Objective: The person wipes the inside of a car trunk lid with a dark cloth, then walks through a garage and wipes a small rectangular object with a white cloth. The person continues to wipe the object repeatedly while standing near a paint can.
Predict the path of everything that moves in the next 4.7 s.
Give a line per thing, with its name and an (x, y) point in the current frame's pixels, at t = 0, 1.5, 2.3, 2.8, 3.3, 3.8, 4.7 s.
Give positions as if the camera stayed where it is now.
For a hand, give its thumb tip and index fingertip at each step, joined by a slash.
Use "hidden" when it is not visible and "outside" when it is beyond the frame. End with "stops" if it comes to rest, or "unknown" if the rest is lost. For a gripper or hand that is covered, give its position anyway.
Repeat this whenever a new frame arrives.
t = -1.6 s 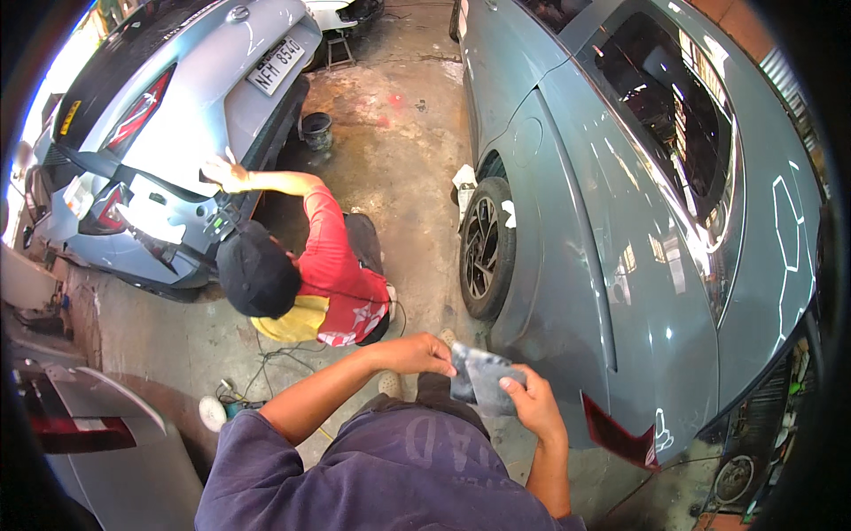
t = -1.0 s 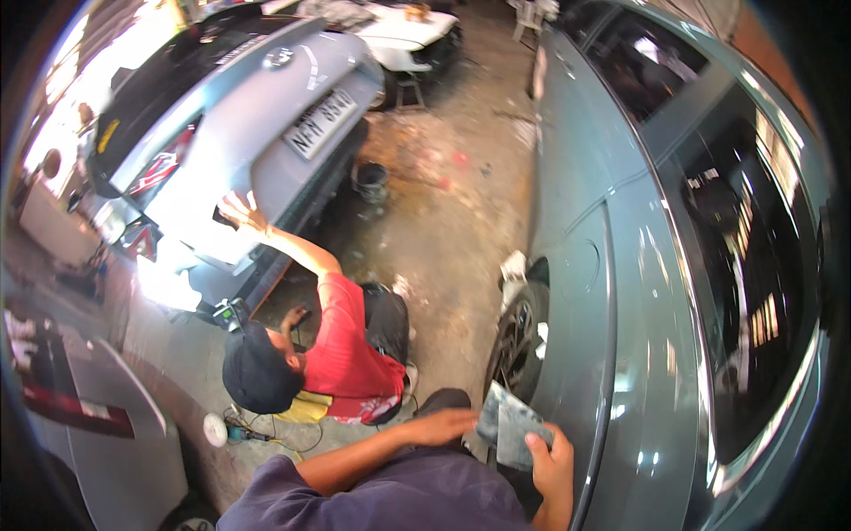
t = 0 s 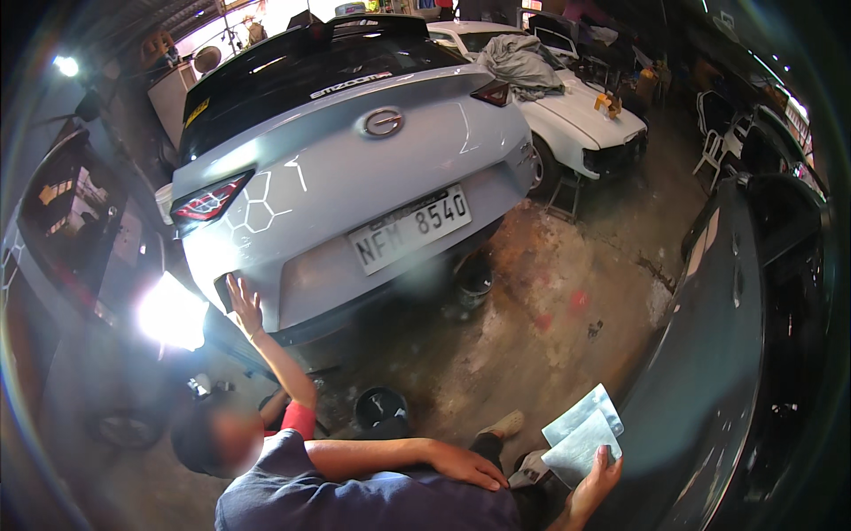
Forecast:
flat metal putty spreader: (581, 449) (636, 234) (610, 295) (607, 274) (626, 197) (658, 163) (663, 147)
flat metal putty spreader: (581, 416) (624, 224) (600, 295) (598, 270) (621, 189) (660, 157) (689, 148)
left hand: (496, 487)/(504, 486) (628, 235)/(628, 249) (601, 281)/(583, 283) (592, 271)/(578, 278) (600, 235)/(593, 244) (659, 178)/(655, 189) (660, 144)/(660, 147)
right hand: (606, 448)/(606, 442) (643, 223)/(641, 224) (609, 287)/(607, 291) (608, 266)/(606, 268) (633, 194)/(631, 195) (667, 165)/(667, 167) (694, 150)/(698, 152)

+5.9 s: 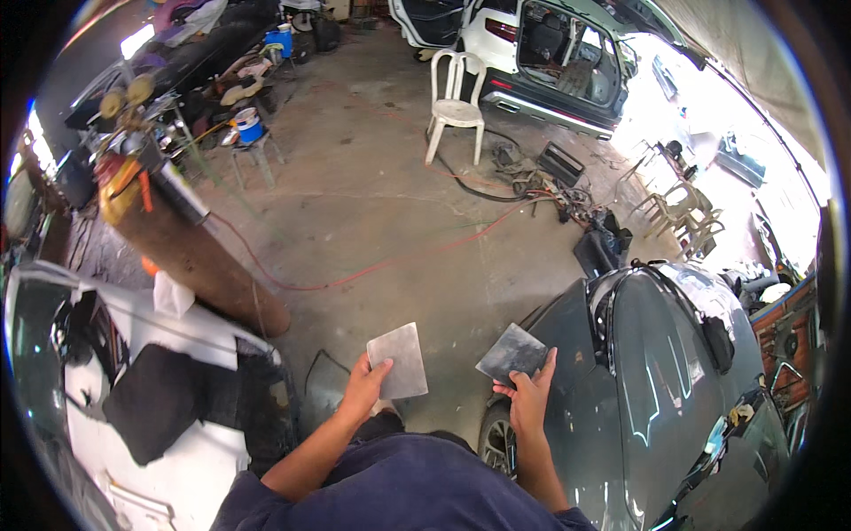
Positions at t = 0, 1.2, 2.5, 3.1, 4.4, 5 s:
flat metal putty spreader: (398, 361) (418, 127) (277, 69) (233, 96) (268, 134) (271, 130)
flat metal putty spreader: (513, 356) (445, 105) (290, 64) (274, 81) (248, 127) (258, 139)
left hand: (389, 362)/(391, 352) (405, 118)/(411, 122) (287, 70)/(292, 73) (239, 93)/(237, 97) (264, 135)/(268, 137) (268, 129)/(272, 133)
right hand: (518, 373)/(542, 348) (453, 106)/(451, 113) (307, 71)/(295, 63) (277, 75)/(276, 78) (244, 125)/(244, 129) (250, 139)/(251, 142)

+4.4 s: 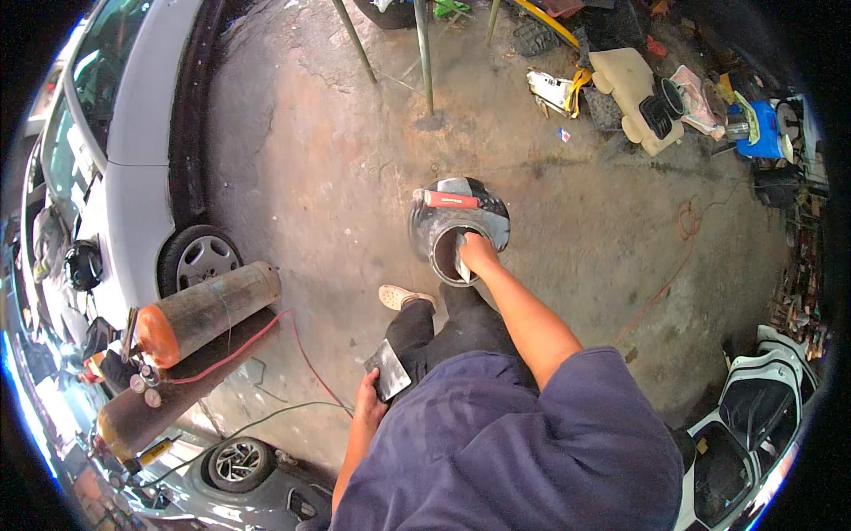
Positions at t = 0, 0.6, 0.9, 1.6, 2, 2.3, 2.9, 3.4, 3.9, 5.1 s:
flat metal putty spreader: (387, 370) (389, 384) (390, 384) (392, 370) (390, 306) (413, 273) (431, 243) (326, 353) (330, 476) (330, 517)
flat metal putty spreader: (461, 259) (455, 270) (455, 273) (451, 264) (480, 268) (507, 272) (460, 281) (340, 380) (372, 495) (344, 514)
left hand: (377, 370)/(385, 368) (382, 384)/(387, 382) (382, 384)/(387, 381) (380, 369)/(385, 367) (388, 306)/(387, 299) (414, 261)/(420, 260) (424, 248)/(432, 234) (304, 372)/(318, 342) (317, 484)/(313, 465) (329, 524)/(321, 509)
right hand: (464, 245)/(467, 237) (458, 246)/(460, 242) (458, 253)/(459, 248) (454, 245)/(463, 239) (487, 264)/(489, 256) (518, 266)/(516, 255) (475, 282)/(463, 252) (386, 381)/(358, 382) (383, 477)/(342, 508) (365, 513)/(343, 519)

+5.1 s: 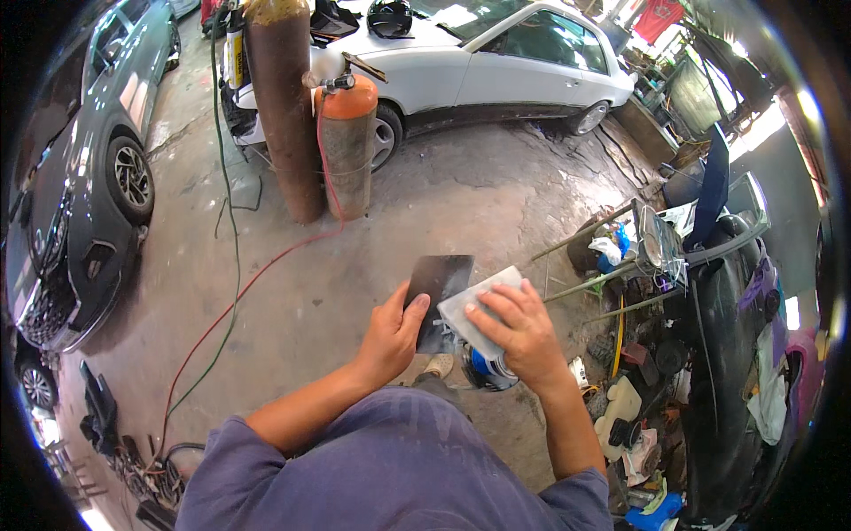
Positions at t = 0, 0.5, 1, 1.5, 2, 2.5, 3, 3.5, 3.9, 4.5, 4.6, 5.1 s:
flat metal putty spreader: (437, 297) (423, 259) (432, 291) (425, 320) (430, 314) (438, 293) (458, 279) (474, 283) (490, 278) (475, 282) (474, 283) (467, 293)
flat metal putty spreader: (481, 311) (471, 338) (489, 345) (483, 306) (472, 357) (499, 328) (497, 346) (536, 368) (492, 355) hidden hidden hidden
left hand: (424, 299)/(429, 286) (408, 255)/(413, 246) (409, 273)/(421, 268) (425, 304)/(429, 292) (429, 312)/(430, 292) (427, 285)/(435, 283) (448, 274)/(444, 262) (471, 274)/(465, 266) (494, 267)/(485, 261) (482, 270)/(467, 263) (480, 271)/(466, 264) (472, 283)/(461, 276)
right hand: (496, 330)/(475, 310) (461, 362)/(453, 344) (487, 339)/(491, 313) (497, 308)/(499, 282) (487, 356)/(489, 327) (502, 352)/(521, 320) (497, 361)/(504, 337) (539, 375)/(540, 370) (504, 352)/(502, 354) (495, 353)/(496, 355) (495, 352)/(495, 354) (482, 353)/(483, 355)

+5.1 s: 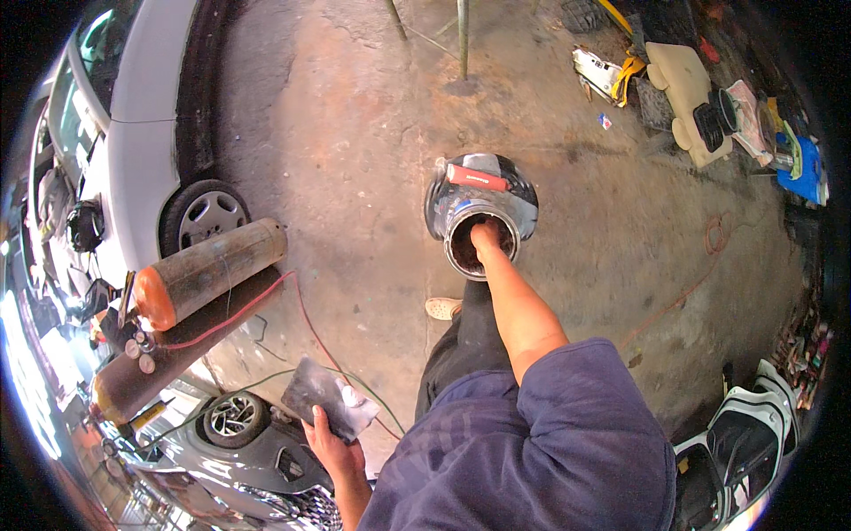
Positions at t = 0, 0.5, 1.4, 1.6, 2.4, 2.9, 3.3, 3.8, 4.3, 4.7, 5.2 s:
flat metal putty spreader: (330, 400) (342, 394) (383, 348) (319, 402) (328, 490) (297, 497) (291, 503) (306, 493) (319, 497) (306, 500) (304, 508)
flat metal putty spreader: hidden (482, 242) (407, 486) (350, 488) (345, 488) (314, 508) (352, 513) (348, 521) (314, 487) (351, 523) (357, 504)
left hand: (315, 408)/(309, 392) (329, 402)/(326, 385) (364, 356)/(380, 328) (301, 407)/(307, 386) (312, 490)/(311, 477) (297, 503)/(294, 487) (290, 509)/(284, 492) (299, 496)/(296, 483) (305, 499)/(304, 485) (294, 502)/(294, 488) (296, 511)/(290, 497)
right hand: (479, 227)/(486, 217) (491, 234)/(496, 225) (453, 509)/(419, 501) (405, 513)/(373, 516) (369, 476)/(331, 501) (335, 513)/(312, 511) (367, 516)/(349, 514) (366, 510)/(331, 529) (344, 498)/(312, 479) (368, 522)/(333, 513) (372, 492)/(334, 510)

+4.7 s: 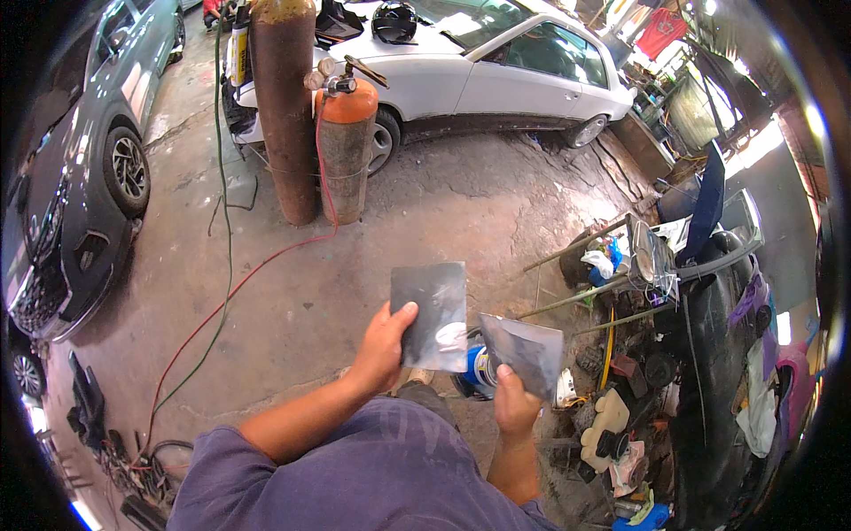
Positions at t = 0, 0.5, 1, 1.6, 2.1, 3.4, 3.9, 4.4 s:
flat metal putty spreader: (429, 316) (428, 316) (440, 303) (418, 306) (409, 302) (421, 283) (426, 279) (398, 304)
flat metal putty spreader: (521, 354) (476, 363) (460, 346) (446, 367) (500, 338) (468, 364) (438, 370) (472, 327)
left hand: (411, 303)/(423, 299) (418, 307)/(423, 297) (428, 313)/(430, 295) (409, 302)/(412, 293) (399, 295)/(402, 285) (413, 280)/(412, 263) (415, 272)/(414, 257) (386, 284)/(395, 270)
right hand: (498, 374)/(517, 338) (468, 372)/(473, 345) (463, 369)/(450, 348) (436, 392)/(436, 374) (483, 363)/(505, 332) (472, 379)/(463, 356) (447, 377)/(438, 357) (489, 349)/(480, 324)

